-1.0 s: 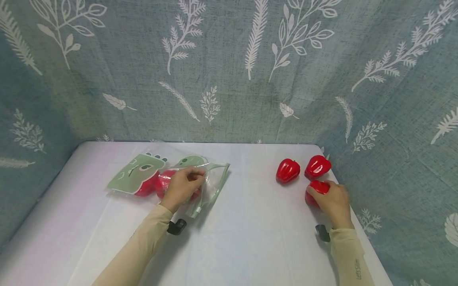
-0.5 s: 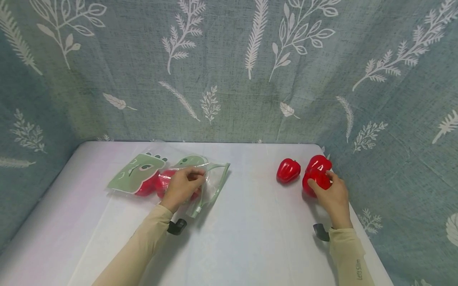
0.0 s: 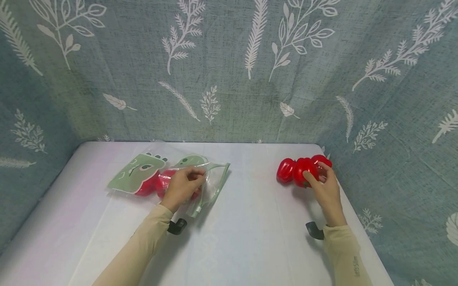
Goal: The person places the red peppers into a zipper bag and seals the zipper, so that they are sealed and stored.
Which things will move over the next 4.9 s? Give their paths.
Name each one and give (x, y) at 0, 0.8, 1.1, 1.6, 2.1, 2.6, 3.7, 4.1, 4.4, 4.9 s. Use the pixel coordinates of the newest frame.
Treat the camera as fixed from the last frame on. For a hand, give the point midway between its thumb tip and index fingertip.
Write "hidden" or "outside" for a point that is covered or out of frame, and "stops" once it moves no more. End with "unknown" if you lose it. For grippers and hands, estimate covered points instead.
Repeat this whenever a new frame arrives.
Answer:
red bell pepper: (306, 172) (276, 171) (264, 172) (246, 177) (233, 181) (223, 184) (214, 186) (209, 187) (206, 188) (201, 190)
right hand: (306, 167) (278, 164) (265, 166) (245, 171) (233, 174) (222, 175) (216, 179) (213, 181) (209, 182) (204, 186)

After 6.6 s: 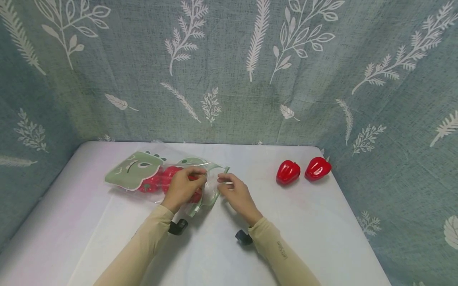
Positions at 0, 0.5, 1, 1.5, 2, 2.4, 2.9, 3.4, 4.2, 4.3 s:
right hand: (213, 180) (245, 165) (286, 157) (316, 159) (316, 164) (313, 168) (316, 169) (318, 167) (322, 164) (322, 163)

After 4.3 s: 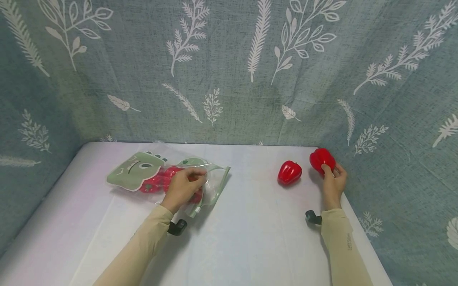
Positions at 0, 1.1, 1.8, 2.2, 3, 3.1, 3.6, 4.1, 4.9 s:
red bell pepper: (322, 161) (286, 155) (268, 163) (252, 171) (228, 183) (227, 183) (225, 185) (224, 183) (221, 180)
right hand: (323, 163) (289, 157) (270, 164) (255, 171) (230, 181) (229, 181) (226, 183) (227, 182) (224, 180)

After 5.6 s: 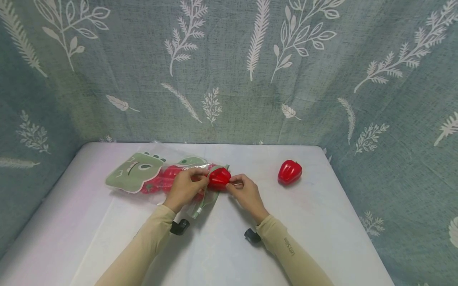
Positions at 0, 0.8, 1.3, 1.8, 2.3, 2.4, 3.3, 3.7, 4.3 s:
red bell pepper: (219, 179) (212, 170) (205, 166) stops
right hand: (223, 182) (216, 180) (210, 179) (213, 179) (248, 164) (254, 161) (285, 166) (284, 166) (288, 167)

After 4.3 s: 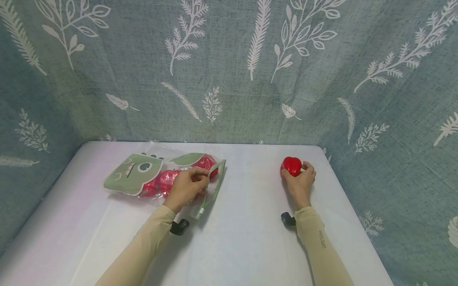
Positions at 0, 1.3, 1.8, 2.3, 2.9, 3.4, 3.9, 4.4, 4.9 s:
red bell pepper: (291, 168) (273, 165) (246, 175) (232, 181) (228, 181) (224, 179) (222, 179) stops
right hand: (288, 167) (276, 165) (249, 173) (236, 179) (231, 178) (228, 175) (226, 177) (225, 176) (223, 174)

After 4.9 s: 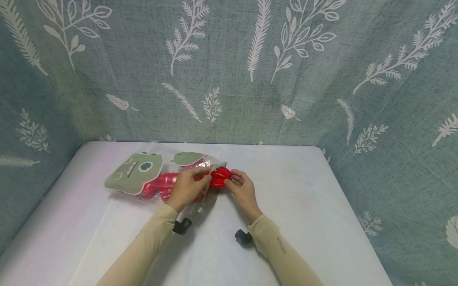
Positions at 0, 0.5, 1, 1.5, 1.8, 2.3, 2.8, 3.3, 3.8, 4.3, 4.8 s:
red bell pepper: (219, 177) (216, 175) (214, 172) (206, 168) stops
left hand: (206, 172) (206, 173) (208, 173) (208, 174) (208, 174) (209, 177) (203, 188) (189, 212) (191, 221) (194, 214) (194, 215)
right hand: (223, 174) (220, 172) (217, 174) (209, 177) (208, 178) (219, 175) (225, 176) (231, 177) (229, 182) (213, 200) (201, 215)

